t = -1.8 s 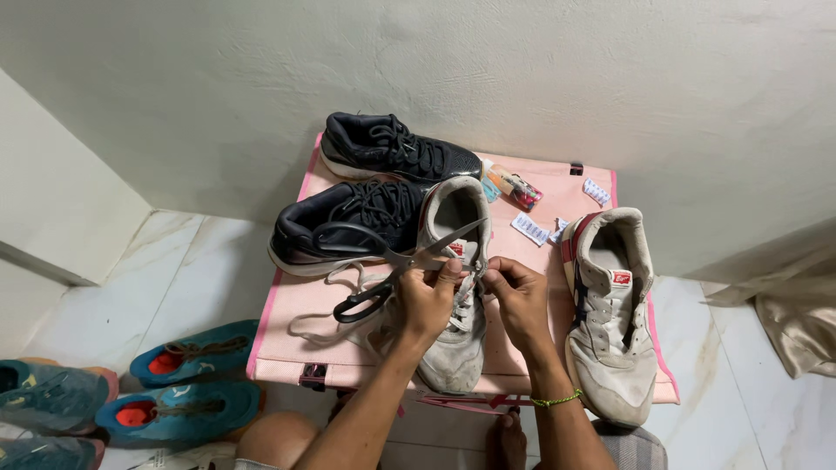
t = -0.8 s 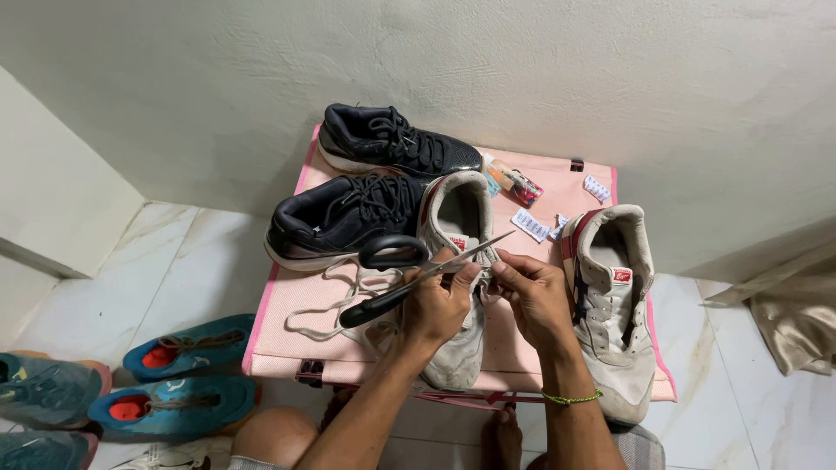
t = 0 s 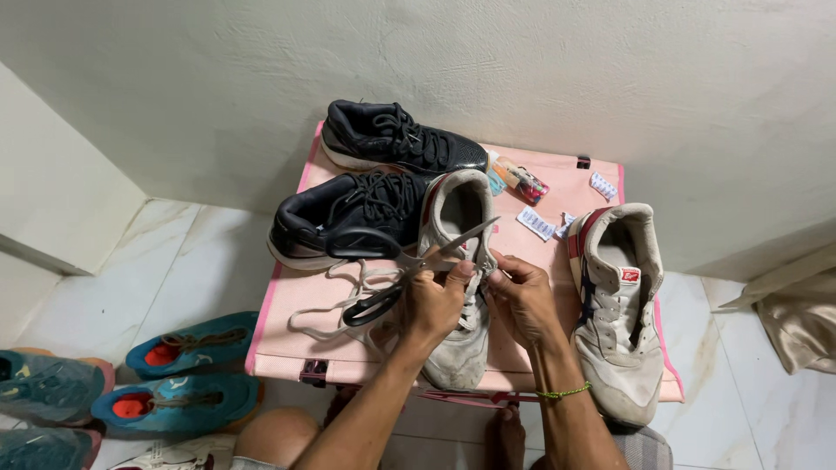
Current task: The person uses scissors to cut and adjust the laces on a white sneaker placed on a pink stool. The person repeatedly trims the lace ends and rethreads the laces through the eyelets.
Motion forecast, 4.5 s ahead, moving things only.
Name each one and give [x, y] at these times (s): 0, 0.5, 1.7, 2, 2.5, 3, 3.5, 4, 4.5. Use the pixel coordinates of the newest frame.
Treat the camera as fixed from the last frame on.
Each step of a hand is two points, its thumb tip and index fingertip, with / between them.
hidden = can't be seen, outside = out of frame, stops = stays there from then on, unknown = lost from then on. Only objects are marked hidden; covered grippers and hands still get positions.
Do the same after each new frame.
black-handled scissors: [405, 264] [390, 257] [415, 259] [443, 279] [435, 275] [439, 281] [455, 296] [432, 282] [445, 288]
left hand: [469, 257]/[461, 268] [452, 253]/[463, 267] [469, 254]/[471, 271] [484, 272]/[476, 279] [477, 262]/[471, 272] [484, 271]/[477, 279] [486, 271]/[480, 288] [479, 270]/[470, 279] [490, 268]/[475, 286]
right hand: [483, 271]/[485, 255] [478, 272]/[481, 255] [494, 262]/[496, 253] [500, 261]/[498, 260] [491, 273]/[496, 254] stops

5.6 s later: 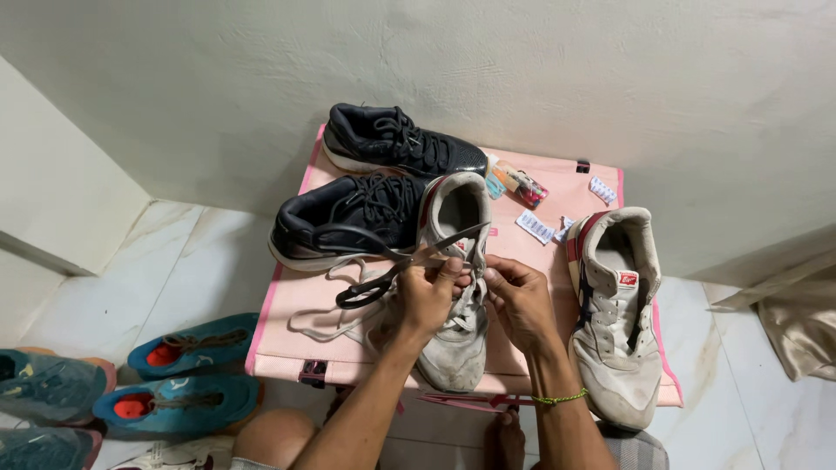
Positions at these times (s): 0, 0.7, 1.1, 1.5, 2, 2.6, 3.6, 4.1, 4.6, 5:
black-handled scissors: [405, 260] [402, 260] [393, 251] [403, 247] [397, 244] [403, 248] [389, 241] [391, 244] [410, 250] [408, 254]
left hand: [463, 253]/[462, 266] [455, 250]/[460, 262] [450, 239]/[462, 257] [457, 248]/[459, 263] [450, 246]/[450, 256] [462, 249]/[460, 260] [451, 236]/[436, 238] [464, 244]/[435, 236] [490, 257]/[471, 261] [472, 251]/[469, 257]
right hand: [482, 271]/[482, 256] [485, 265]/[479, 272] [480, 271]/[476, 269] [481, 268]/[481, 275] [479, 268]/[477, 273] [475, 269]/[478, 261] [473, 272]/[477, 257] [473, 264]/[473, 267] [484, 271]/[482, 264] [484, 270]/[485, 268]

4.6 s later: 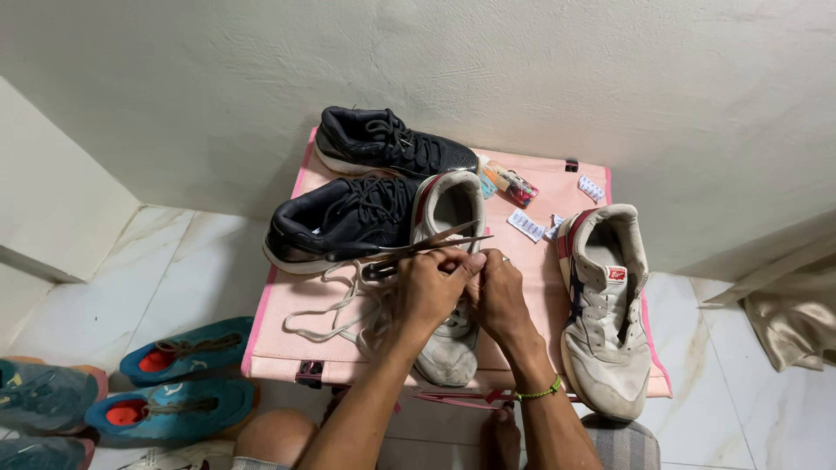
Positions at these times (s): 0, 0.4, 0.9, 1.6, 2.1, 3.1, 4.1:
black-handled scissors: [408, 249] [405, 254] [404, 250] [398, 242] [382, 246] stops
left hand: [487, 256]/[468, 261] [469, 250]/[466, 256] [468, 250]/[466, 258] [436, 270]/[454, 245] [439, 270]/[433, 260] [435, 259]/[422, 239] [392, 248]/[382, 209]
right hand: [481, 270]/[479, 263] [481, 269]/[482, 267] [498, 256]/[487, 263] [519, 253]/[512, 257] [502, 255]/[497, 260] [499, 254]/[496, 259] [476, 266]/[481, 259]

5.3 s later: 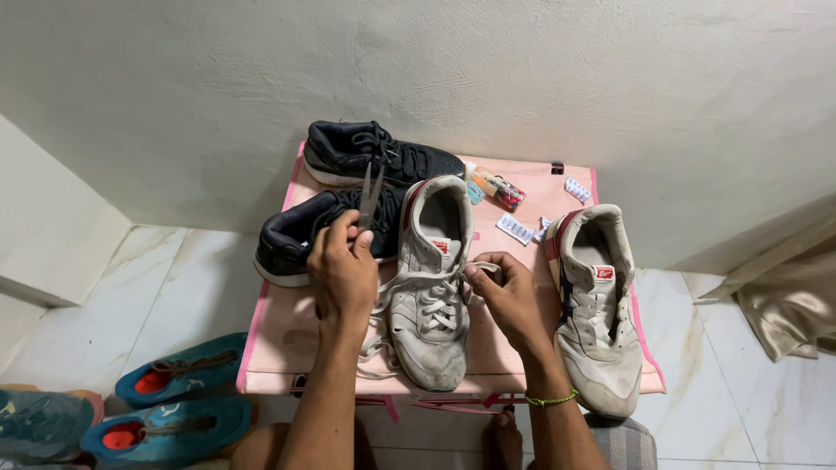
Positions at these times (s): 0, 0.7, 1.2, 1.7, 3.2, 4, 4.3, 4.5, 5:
black-handled scissors: [359, 234] [376, 245] stops
white sneaker's shoelace: [448, 278] [460, 275] [460, 274] [466, 268] [454, 268] stops
left hand: [368, 233]/[355, 212] [459, 286]/[450, 264] [454, 273]/[438, 251] [456, 272]/[457, 245] [422, 250]/[420, 269] [427, 252]/[425, 249] [421, 272]/[401, 245] [428, 287]/[414, 273] [433, 273]/[428, 265]
right hand: [465, 268]/[471, 265] [485, 257]/[481, 263] [491, 258]/[489, 263] [513, 249]/[507, 254] [468, 269]/[468, 269] [465, 269]/[466, 261] [487, 259]/[488, 253] [504, 252]/[501, 253] [497, 251]/[493, 264]

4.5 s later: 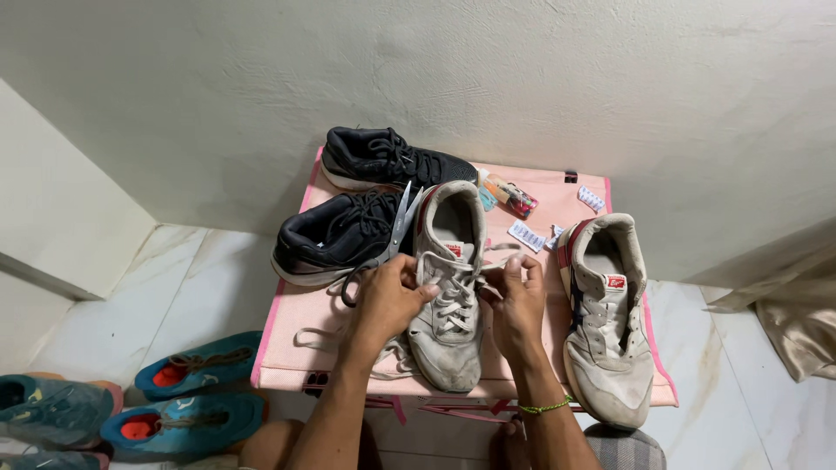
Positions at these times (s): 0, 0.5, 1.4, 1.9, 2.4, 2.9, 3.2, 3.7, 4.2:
left hand: [438, 290]/[424, 277] [443, 276]/[437, 269] [456, 302]/[457, 254] [456, 298]/[439, 251] [452, 296]/[440, 246] [443, 283]/[443, 250] [465, 284]/[461, 271] [423, 258]/[414, 243] [449, 305]/[459, 284]
right hand: [513, 257]/[510, 259] [507, 257]/[502, 270] [481, 265]/[490, 265] [484, 262]/[505, 256] [487, 257]/[498, 250] [471, 310]/[484, 269] [492, 304]/[498, 255] [510, 300]/[506, 288] [568, 282]/[578, 264]

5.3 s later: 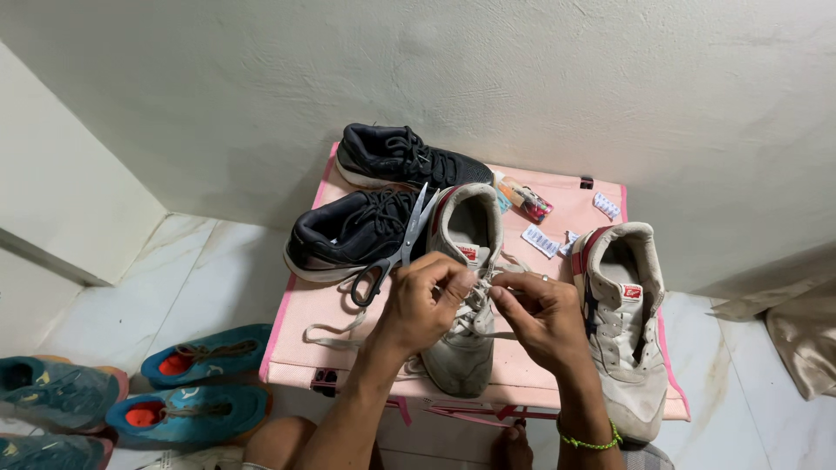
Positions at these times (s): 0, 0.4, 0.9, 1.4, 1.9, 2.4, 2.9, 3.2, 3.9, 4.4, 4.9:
black-handled scissors: [402, 249] [402, 249] [402, 249] [402, 249] [402, 249] [404, 248] [414, 257] [447, 246] [517, 240] [511, 268] [566, 237]
white sneaker's shoelace: [481, 289] [480, 295] [481, 294] [473, 293] [477, 289] [470, 294] [465, 299] [463, 292] [471, 282] [442, 254] [466, 286]
left hand: [470, 269]/[469, 284] [479, 280]/[474, 296] [480, 277]/[473, 302] [474, 282]/[472, 286] [476, 286]/[474, 286] [437, 279]/[430, 282] [422, 285]/[417, 289] [449, 271]/[439, 278] [443, 276]/[444, 298] [362, 242]/[373, 262] [442, 262]/[442, 285]
right hand: [492, 291]/[488, 287] [482, 294]/[479, 289] [482, 296]/[480, 289] [476, 291]/[471, 290] [483, 283]/[472, 296] [499, 268]/[495, 256] [499, 270]/[497, 255] [486, 275]/[508, 232] [552, 253]/[547, 247] [549, 256]/[532, 254] [560, 253]/[565, 243]

